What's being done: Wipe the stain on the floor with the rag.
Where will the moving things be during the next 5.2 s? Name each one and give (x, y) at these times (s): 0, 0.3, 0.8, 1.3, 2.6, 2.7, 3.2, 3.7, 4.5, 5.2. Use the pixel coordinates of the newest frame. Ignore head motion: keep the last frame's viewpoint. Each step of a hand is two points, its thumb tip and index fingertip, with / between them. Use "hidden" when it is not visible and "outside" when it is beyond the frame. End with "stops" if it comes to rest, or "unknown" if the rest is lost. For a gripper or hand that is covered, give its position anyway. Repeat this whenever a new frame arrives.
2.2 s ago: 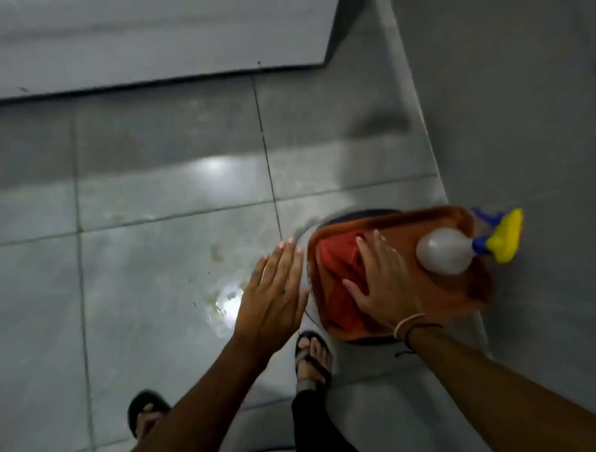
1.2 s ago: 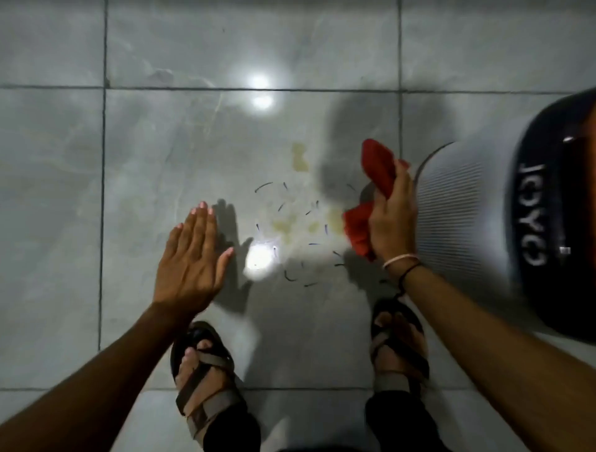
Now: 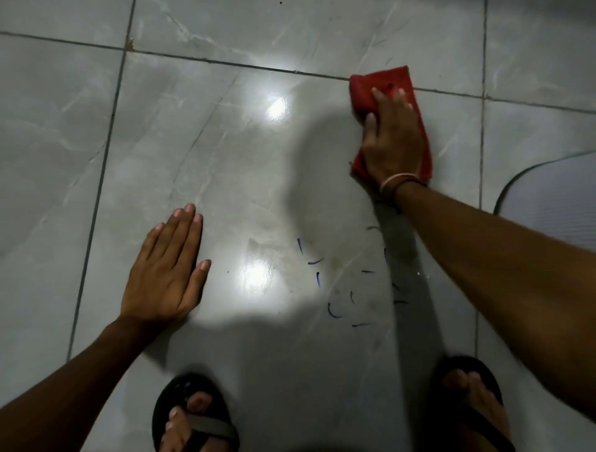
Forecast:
red rag: (390, 126) (290, 270) (320, 196) (303, 176) (352, 298) (353, 242) (430, 167) (335, 275) (278, 309) (284, 306)
right hand: (368, 114)/(377, 87) (281, 293)/(255, 272) (298, 207)/(292, 177) (303, 196)/(279, 176) (356, 318)/(326, 298) (353, 263)/(327, 242) (434, 176)/(425, 144) (324, 291)/(312, 251) (282, 329)/(250, 307) (278, 337)/(250, 306)

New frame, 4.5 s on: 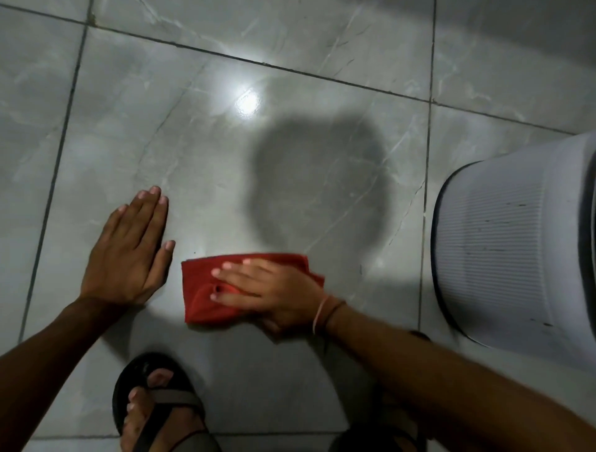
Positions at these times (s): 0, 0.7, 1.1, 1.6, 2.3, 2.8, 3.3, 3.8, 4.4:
red rag: (244, 287) (250, 284) (348, 171) (303, 274) (325, 172) (320, 114) (324, 102) (349, 161) (262, 311)
right hand: (247, 306)/(216, 285) (243, 313)/(217, 284) (333, 183)/(335, 150) (307, 285)/(284, 269) (322, 191)/(308, 162) (305, 122)/(302, 91) (308, 106)/(314, 73) (337, 173)/(330, 142) (278, 325)/(247, 318)

